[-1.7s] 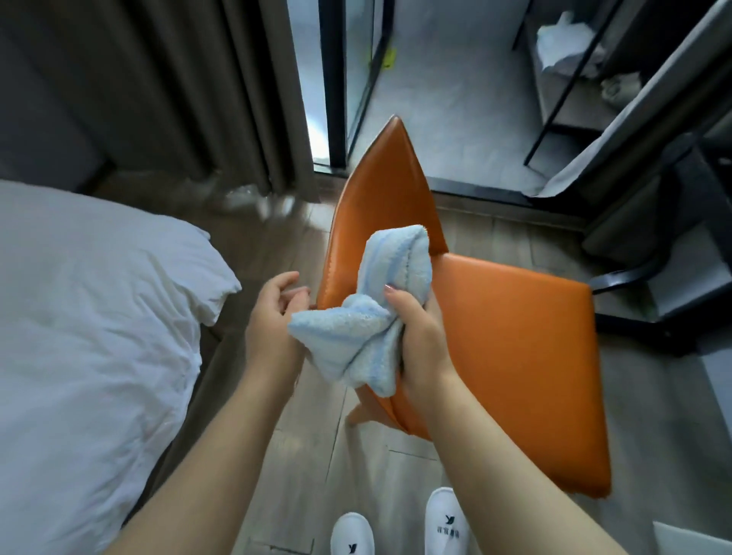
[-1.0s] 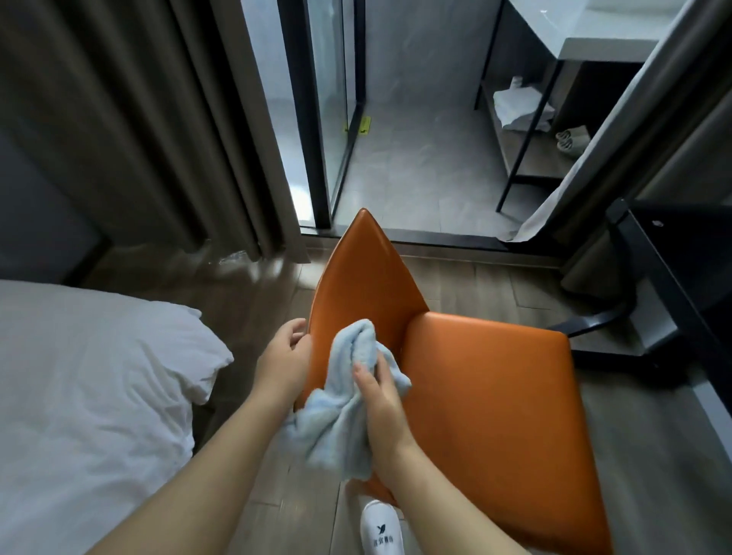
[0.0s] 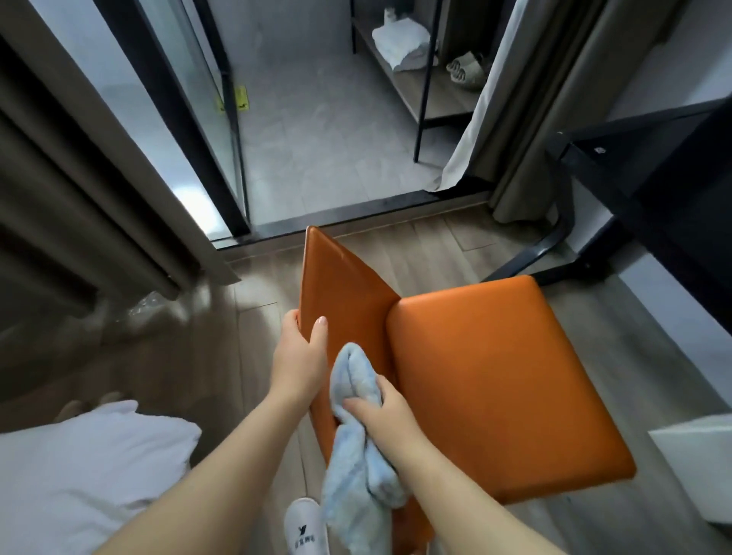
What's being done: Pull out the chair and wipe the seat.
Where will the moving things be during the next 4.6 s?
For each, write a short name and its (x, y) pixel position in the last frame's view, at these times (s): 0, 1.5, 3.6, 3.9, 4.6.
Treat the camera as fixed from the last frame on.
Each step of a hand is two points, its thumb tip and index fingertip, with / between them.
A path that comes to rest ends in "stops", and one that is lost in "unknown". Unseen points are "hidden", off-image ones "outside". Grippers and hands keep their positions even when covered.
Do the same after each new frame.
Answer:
light blue striped cloth: (357, 446) (329, 264) hidden (361, 311) (344, 283)
left hand: (319, 312)/(306, 305) (315, 221)/(327, 230) (315, 215)/(326, 231) (316, 216)/(326, 231) (311, 221)/(331, 235)
right hand: (342, 402)/(344, 391) (327, 237)/(327, 238) unknown

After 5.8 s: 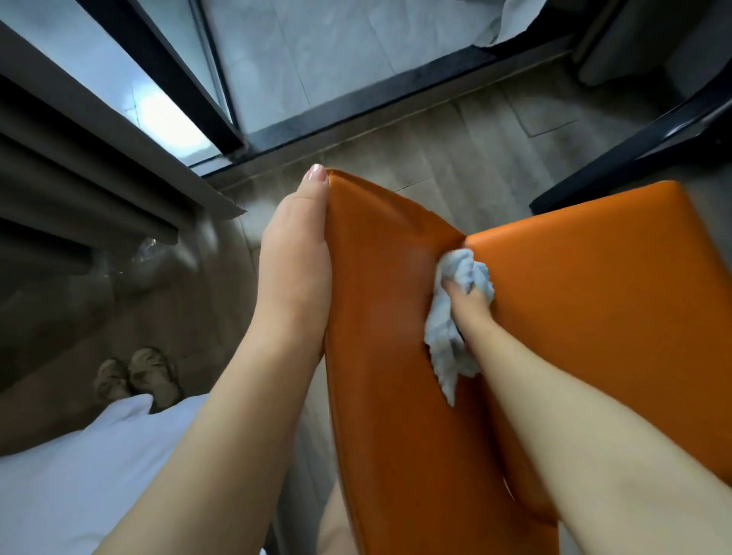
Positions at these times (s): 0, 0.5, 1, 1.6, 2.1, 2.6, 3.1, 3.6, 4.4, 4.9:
light blue striped cloth: hidden (458, 356) (414, 389) (426, 426) (458, 511) outside (475, 495) (499, 497) outside outside

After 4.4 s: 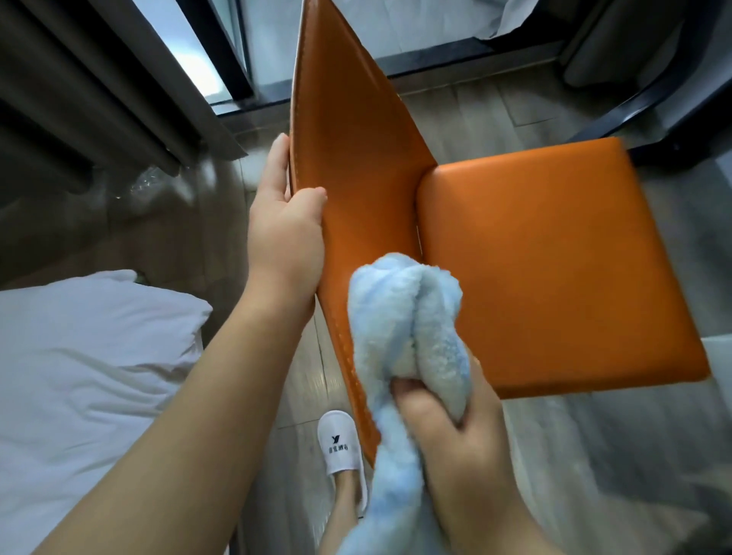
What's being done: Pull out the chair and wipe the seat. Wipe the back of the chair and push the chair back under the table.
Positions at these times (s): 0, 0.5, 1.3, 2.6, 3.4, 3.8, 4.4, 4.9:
light blue striped cloth: (400, 366) (398, 355) (446, 403) (418, 385) outside outside outside outside
left hand: (314, 191)/(292, 132) (346, 241)/(302, 183) (329, 244)/(300, 196) (318, 222)/(299, 194) outside unknown
right hand: (397, 387)/(383, 348) (395, 365)/(396, 320) (441, 387)/(437, 383) (406, 338)/(408, 349) unknown

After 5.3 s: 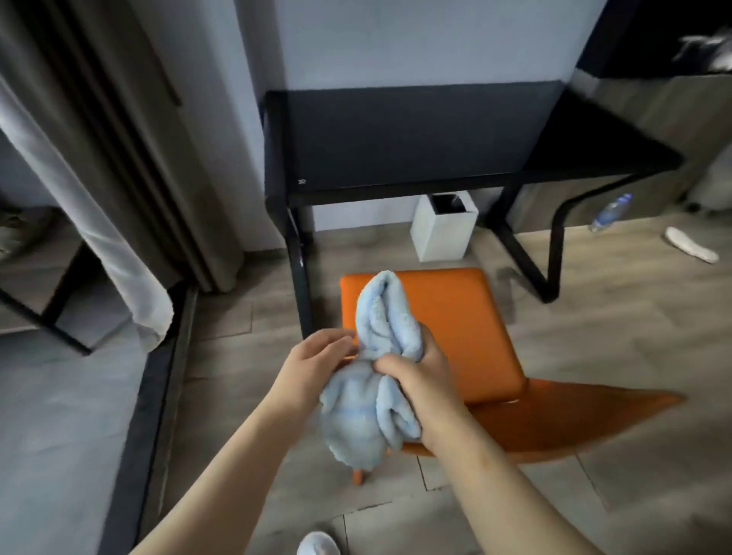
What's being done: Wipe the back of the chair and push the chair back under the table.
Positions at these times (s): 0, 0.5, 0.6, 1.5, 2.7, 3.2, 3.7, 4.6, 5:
light blue striped cloth: (372, 368) outside outside (585, 462) (569, 444) (554, 442) (580, 446) (598, 448) (584, 442)
left hand: (347, 343)/(357, 339) (442, 449)/(442, 419) (465, 461)/(467, 426) (586, 452)/(582, 414) (542, 441)/(526, 431) (627, 447)/(586, 438) (606, 445)/(563, 429) (593, 458)/(580, 439) (547, 467)/(571, 438)
right hand: (381, 365)/(373, 335) outside outside (635, 435)/(626, 420) (613, 420)/(610, 409) (590, 430)/(598, 420) (592, 435)/(620, 431) (604, 447)/(650, 422) (614, 438)/(652, 422)

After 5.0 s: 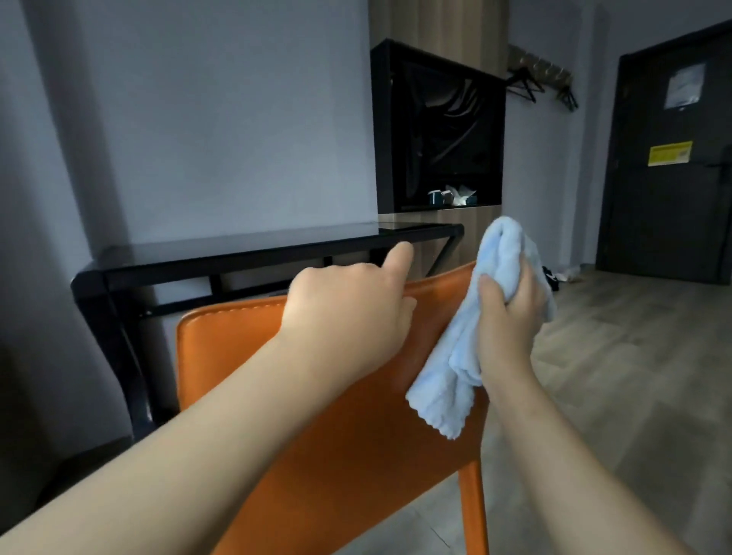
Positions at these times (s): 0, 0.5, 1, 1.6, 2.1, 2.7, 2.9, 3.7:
light blue striped cloth: (478, 320) (453, 323) (374, 301) (319, 351) (357, 374) (342, 396) (306, 402) (275, 391)
left hand: (420, 282)/(420, 232) (309, 308)/(311, 301) (194, 286)/(250, 311) (169, 307)/(234, 300) (168, 316)/(228, 302) (161, 321)/(226, 302) (156, 334)/(242, 343) (114, 420)/(199, 411)
right hand: (485, 276)/(505, 254) (392, 340)/(421, 293) (283, 357)/(286, 299) (242, 361)/(240, 317) (311, 363)/(321, 333) (316, 379)/(345, 324) (262, 385)/(262, 364) (203, 374)/(201, 343)

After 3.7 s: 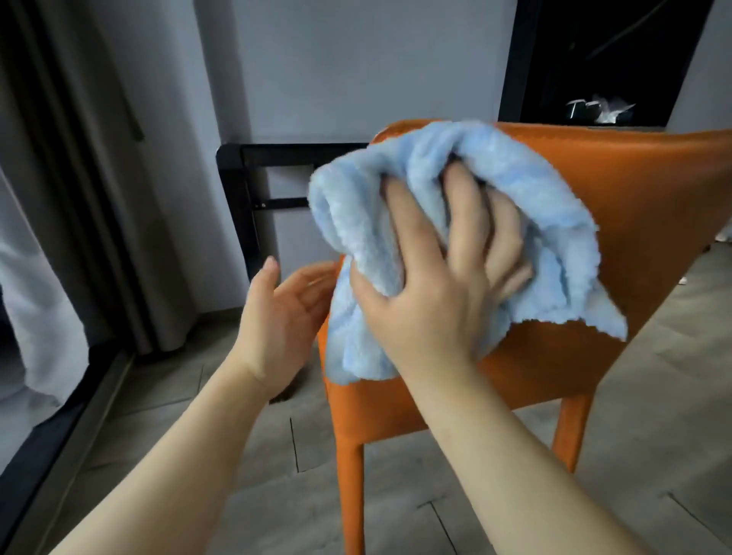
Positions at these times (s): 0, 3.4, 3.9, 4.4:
light blue striped cloth: (457, 240) (343, 467) (278, 382) (318, 338)
left hand: (279, 256)/(343, 268) (357, 480)/(342, 420) (278, 380)/(274, 361) (338, 319)/(337, 316)
right hand: (384, 209)/(386, 174) (364, 427)/(343, 427) (401, 304)/(387, 301) (397, 146)/(411, 123)

